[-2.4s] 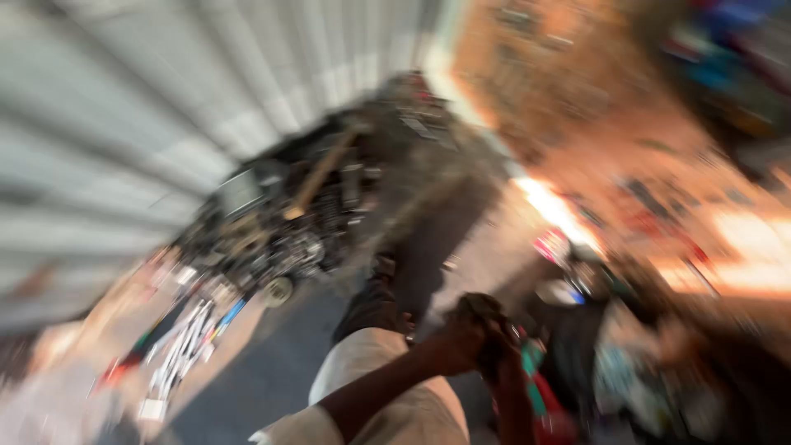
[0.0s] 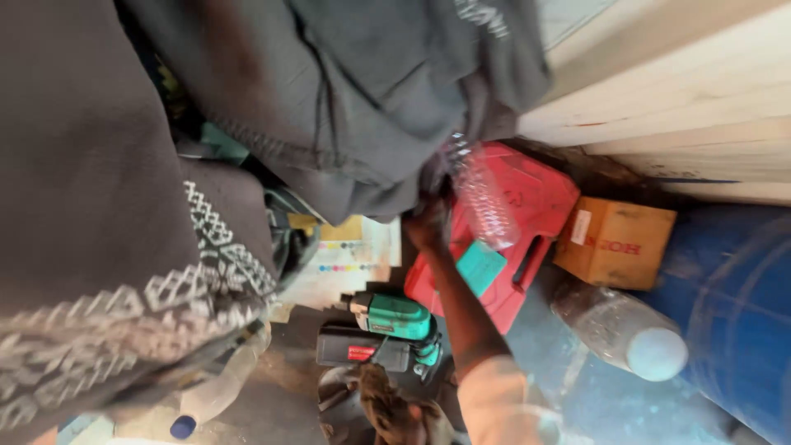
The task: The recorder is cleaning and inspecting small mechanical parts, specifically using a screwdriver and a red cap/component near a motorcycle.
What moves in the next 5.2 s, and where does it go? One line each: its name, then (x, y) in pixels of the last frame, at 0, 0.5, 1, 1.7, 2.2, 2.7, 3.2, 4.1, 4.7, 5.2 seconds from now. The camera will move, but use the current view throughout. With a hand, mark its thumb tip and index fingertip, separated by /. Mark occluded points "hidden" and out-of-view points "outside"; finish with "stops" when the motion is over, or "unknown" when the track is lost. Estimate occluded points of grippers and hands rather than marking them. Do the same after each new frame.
right hand: (398, 218)/(409, 211) outside unknown

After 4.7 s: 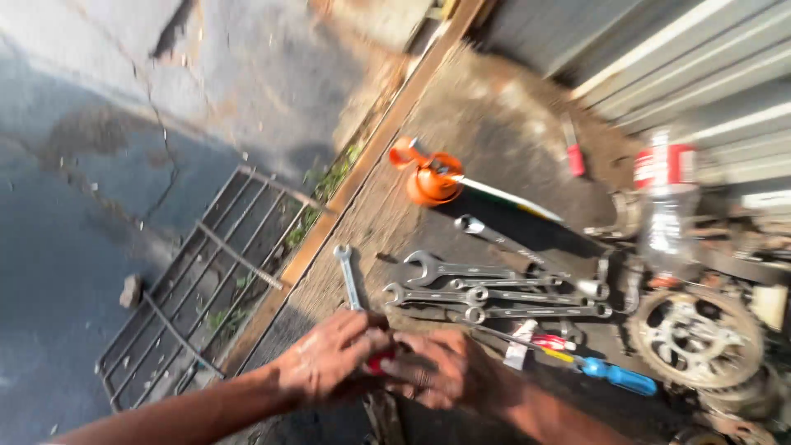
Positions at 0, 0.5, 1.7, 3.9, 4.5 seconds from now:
small clear bottle with red cap: (378, 361) (406, 394) (432, 401) hidden (481, 354)
left hand: (377, 386)/(384, 337) (407, 411)/(429, 374) (414, 327)/(416, 311) (412, 252)/(411, 234) (459, 340)/(457, 315)
right hand: (408, 384)/(395, 360) (502, 260)/(505, 254) (425, 343)/(417, 329) (469, 204)/(461, 196) (521, 315)/(514, 302)

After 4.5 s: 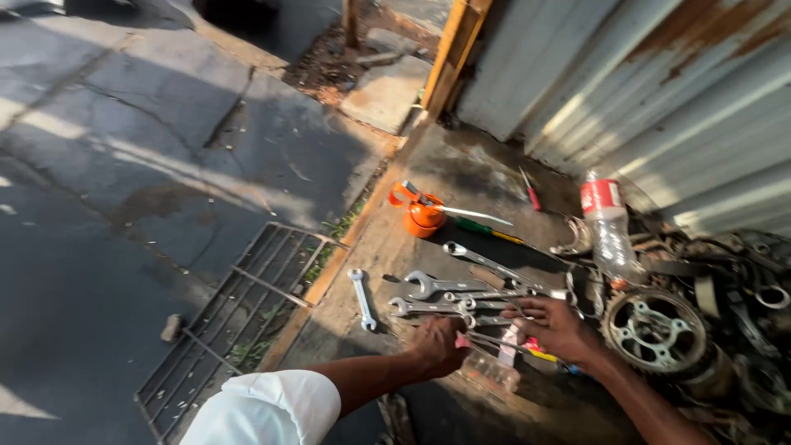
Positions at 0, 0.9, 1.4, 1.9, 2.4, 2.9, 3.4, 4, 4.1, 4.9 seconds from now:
small clear bottle with red cap: (488, 365) (438, 330) (444, 327) (445, 331) (444, 332) (435, 323) hidden hidden hidden (433, 311)
thin metal wire: hidden (461, 327) (457, 325) (460, 326) (463, 328) (466, 329) (477, 351) (481, 297) (477, 295) (473, 297)
left hand: (467, 350)/(464, 331) (449, 350)/(448, 317) (456, 352)/(451, 316) (455, 353)/(450, 312) (452, 352)/(448, 313) (443, 345)/(447, 305) (448, 328)/(449, 320) (449, 310)/(451, 302) (448, 308)/(449, 300) (441, 329)/(441, 291)
right hand: (515, 321)/(510, 314) (473, 332)/(475, 327) (467, 335)/(457, 316) (464, 331)/(454, 311) (467, 330)/(454, 314) (459, 336)/(455, 322) (461, 329)/(465, 327) (460, 307)/(459, 296) (459, 303)/(457, 293) (450, 304)/(450, 295)

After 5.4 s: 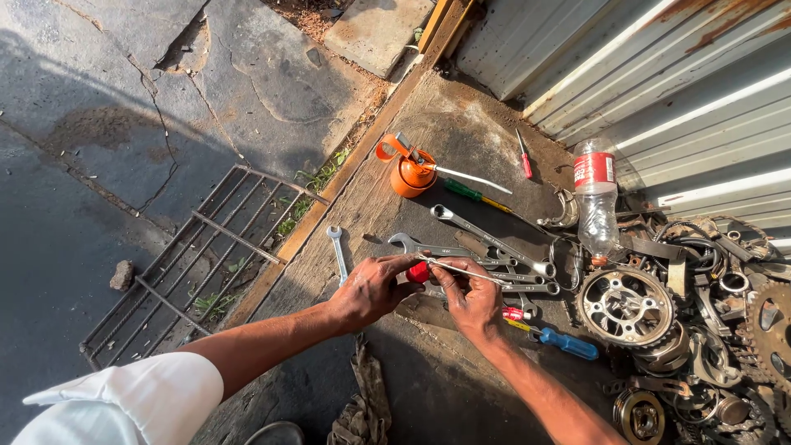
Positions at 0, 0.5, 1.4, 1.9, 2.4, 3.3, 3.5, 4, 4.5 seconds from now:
thin metal wire: (463, 269) (461, 271) (455, 287) (458, 288) (453, 288) (450, 290) (449, 290) (449, 294) (448, 307)
left hand: (420, 291)/(429, 257) (421, 290)/(431, 250) (430, 249)/(431, 261) (426, 252)/(421, 265) (424, 250)/(421, 261) (423, 251)/(418, 263) (423, 252)/(419, 262) (425, 256)/(421, 266) (428, 266)/(421, 273)

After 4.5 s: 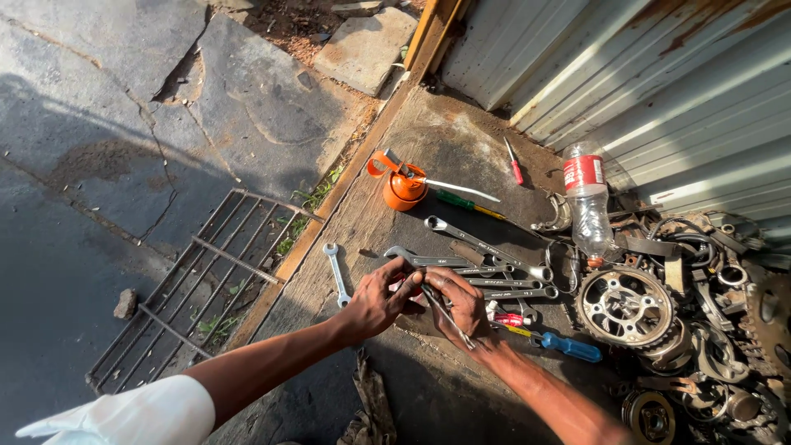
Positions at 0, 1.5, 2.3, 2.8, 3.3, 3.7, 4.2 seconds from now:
small clear bottle with red cap: hidden (395, 320) (415, 321) (407, 311) (389, 331) (386, 334) (383, 334)
thin metal wire: (447, 316) (457, 403) stops
small red-handled screwdriver: (514, 164) (514, 164) (515, 158) (520, 224) (423, 338) (406, 345) (402, 345)
left hand: (421, 277)/(416, 284) (398, 334)/(406, 303) (411, 331)/(415, 303) (410, 329)/(413, 297) (396, 354)/(403, 317) (396, 359)/(403, 329) (396, 358)/(401, 328)
right hand: (426, 292)/(421, 275) (464, 314)/(463, 316) (507, 191)/(510, 181) (514, 237)/(522, 220) (433, 349)/(419, 317) (443, 348)/(405, 331) (437, 355)/(410, 331)

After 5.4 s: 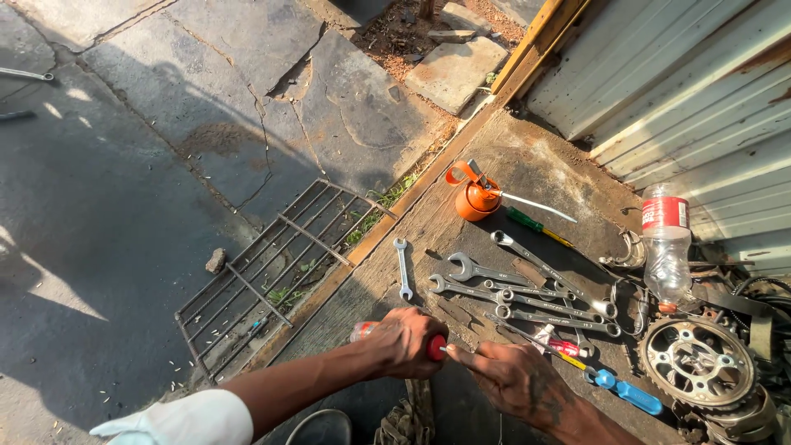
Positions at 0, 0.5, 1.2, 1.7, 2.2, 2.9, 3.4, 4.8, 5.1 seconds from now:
small clear bottle with red cap: (423, 345) (421, 359) (427, 366) (406, 387) (407, 380) (398, 421) (397, 421) (407, 404) (403, 419)
small red-handled screwdriver: (447, 351) (448, 359) (446, 361) (444, 379) (446, 361) (415, 393) (421, 397) (439, 402) (499, 338)
left hand: (442, 361)/(433, 348) (441, 377)/(428, 367) (444, 387)/(433, 375) (427, 397)/(420, 385) (424, 394)/(417, 383) (415, 433)/(398, 428) (417, 429)/(409, 422) (420, 404)/(414, 400) (430, 421)/(418, 414)
right hand: (473, 374)/(451, 344) (482, 381)/(447, 360) (478, 388)/(446, 365) (451, 412)/(430, 387) (461, 409)/(436, 387) (436, 437)/(414, 420) (435, 441)/(425, 430) (434, 412)/(428, 403) (503, 360)/(497, 343)

